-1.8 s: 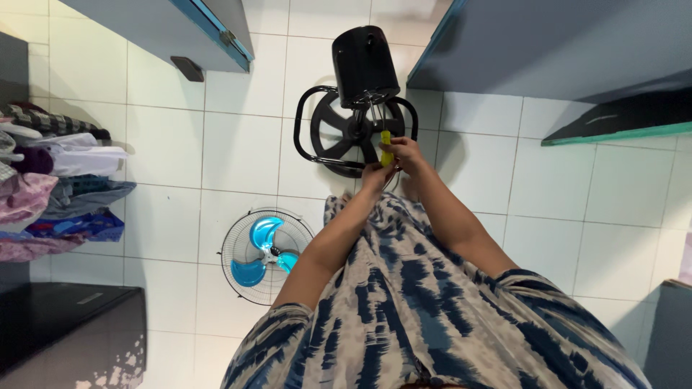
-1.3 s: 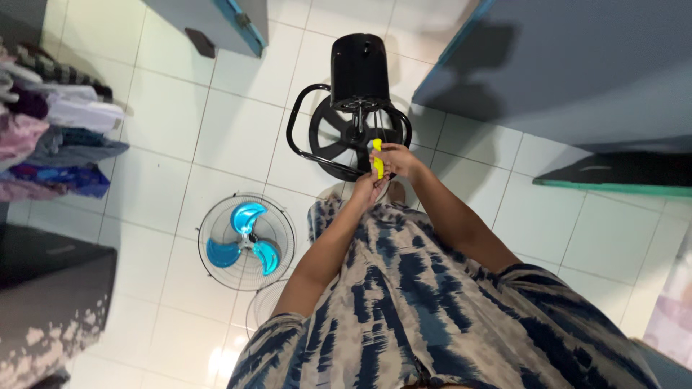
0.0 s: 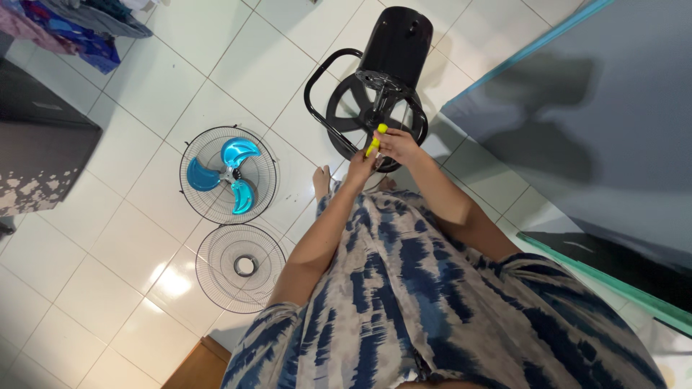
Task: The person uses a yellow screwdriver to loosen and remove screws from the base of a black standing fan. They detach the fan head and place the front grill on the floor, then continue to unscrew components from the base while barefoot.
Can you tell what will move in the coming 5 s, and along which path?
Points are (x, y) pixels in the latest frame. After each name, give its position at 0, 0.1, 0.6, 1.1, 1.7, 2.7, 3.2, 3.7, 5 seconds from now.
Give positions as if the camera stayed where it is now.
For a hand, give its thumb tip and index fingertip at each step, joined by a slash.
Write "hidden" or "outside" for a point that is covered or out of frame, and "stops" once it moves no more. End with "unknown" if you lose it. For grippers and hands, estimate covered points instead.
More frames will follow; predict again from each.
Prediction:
right hand: (377, 132)/(377, 131) (376, 132)/(377, 131) (384, 124)/(375, 130) (380, 127)/(374, 129) (384, 122)/(374, 127) (385, 119)/(381, 124) (385, 122)/(381, 117) (382, 121)/(384, 119) (385, 126)/(380, 122)

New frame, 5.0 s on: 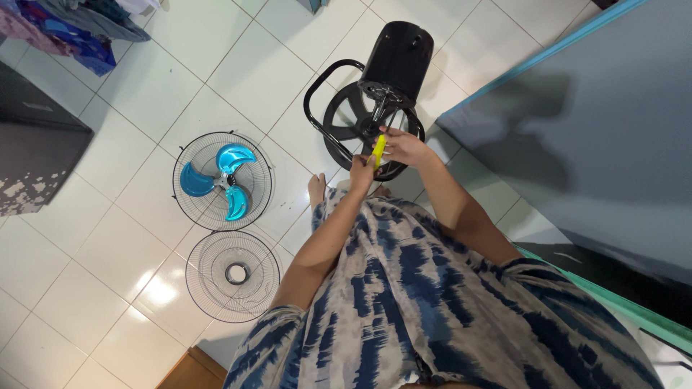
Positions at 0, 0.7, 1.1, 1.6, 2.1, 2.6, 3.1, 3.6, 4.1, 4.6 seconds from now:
left hand: (374, 153)/(370, 158) (387, 157)/(373, 156) (378, 152)/(379, 159) (372, 146)/(384, 150) (381, 161)/(376, 162) (372, 150)/(384, 156) (385, 162)/(371, 157) (371, 151)/(383, 157) (367, 147)/(374, 153) (374, 156)/(369, 156)

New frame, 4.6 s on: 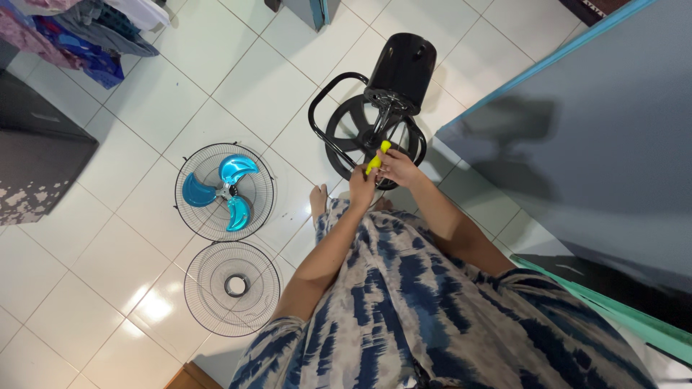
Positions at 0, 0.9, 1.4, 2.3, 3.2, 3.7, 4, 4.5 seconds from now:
yellow screwdriver: (383, 149) (381, 154) (384, 154) (382, 153) (379, 158) stops
left hand: (374, 168)/(369, 168) (362, 165)/(375, 169) (381, 170)/(375, 170) (368, 164)/(385, 171) (374, 170)/(377, 178) stops
right hand: (376, 147)/(374, 152) (383, 146)/(378, 145) (381, 144)/(384, 142) (396, 117)/(391, 118) stops

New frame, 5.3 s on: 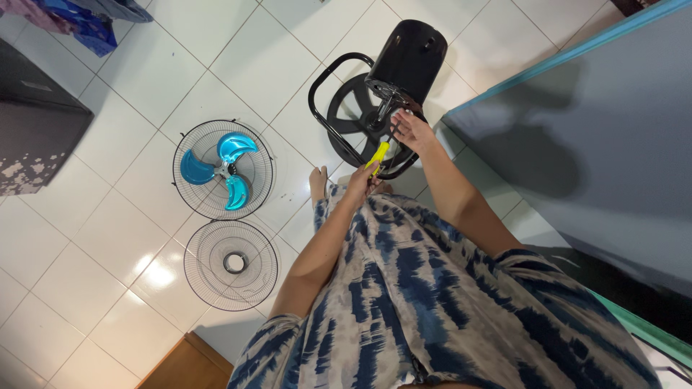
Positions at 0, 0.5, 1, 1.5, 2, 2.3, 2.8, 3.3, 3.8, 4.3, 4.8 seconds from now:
yellow screwdriver: (383, 149) (382, 149) (380, 152) (371, 161) (321, 197) (300, 222) (269, 252) (263, 266) (280, 255) (293, 239) (279, 233)
left hand: (375, 162)/(377, 168) (375, 162)/(376, 170) (373, 165)/(375, 171) (365, 175)/(368, 181) (318, 213)/(324, 217) (300, 237)/(307, 240) (275, 268)/(284, 268) (274, 278)/(277, 273) (292, 264)/(294, 261) (304, 244)/(306, 242) (289, 237)/(293, 235)
right hand: (400, 106)/(397, 109) (398, 108)/(397, 109) (392, 111)/(394, 111) (391, 124)/(387, 119) (345, 148)/(340, 146) (309, 174)/(305, 172) (281, 204)/(286, 204) (276, 228)/(277, 228) (283, 217)/(285, 216) (290, 206)/(291, 205) (288, 202)/(290, 199)

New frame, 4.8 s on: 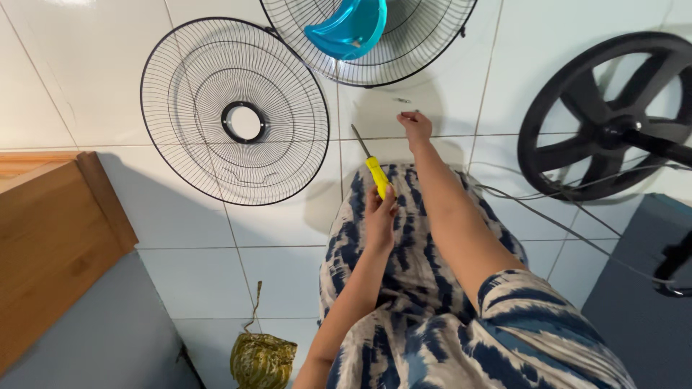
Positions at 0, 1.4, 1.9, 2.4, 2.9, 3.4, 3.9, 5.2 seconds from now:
yellow screwdriver: (373, 165) (392, 185) (395, 211) (413, 222) (484, 265) (618, 318) outside outside
left hand: (388, 189)/(388, 185) (399, 211)/(393, 201) (399, 237)/(393, 222) (414, 255)/(410, 236) (476, 298)/(468, 266) (571, 342)/(563, 321) (620, 377)/(591, 356) outside
right hand: (395, 111)/(399, 110) (427, 130)/(417, 150) (424, 185)/(414, 180) (462, 245)/(412, 231) (482, 282)/(462, 274) (626, 333)/(598, 311) outside outside

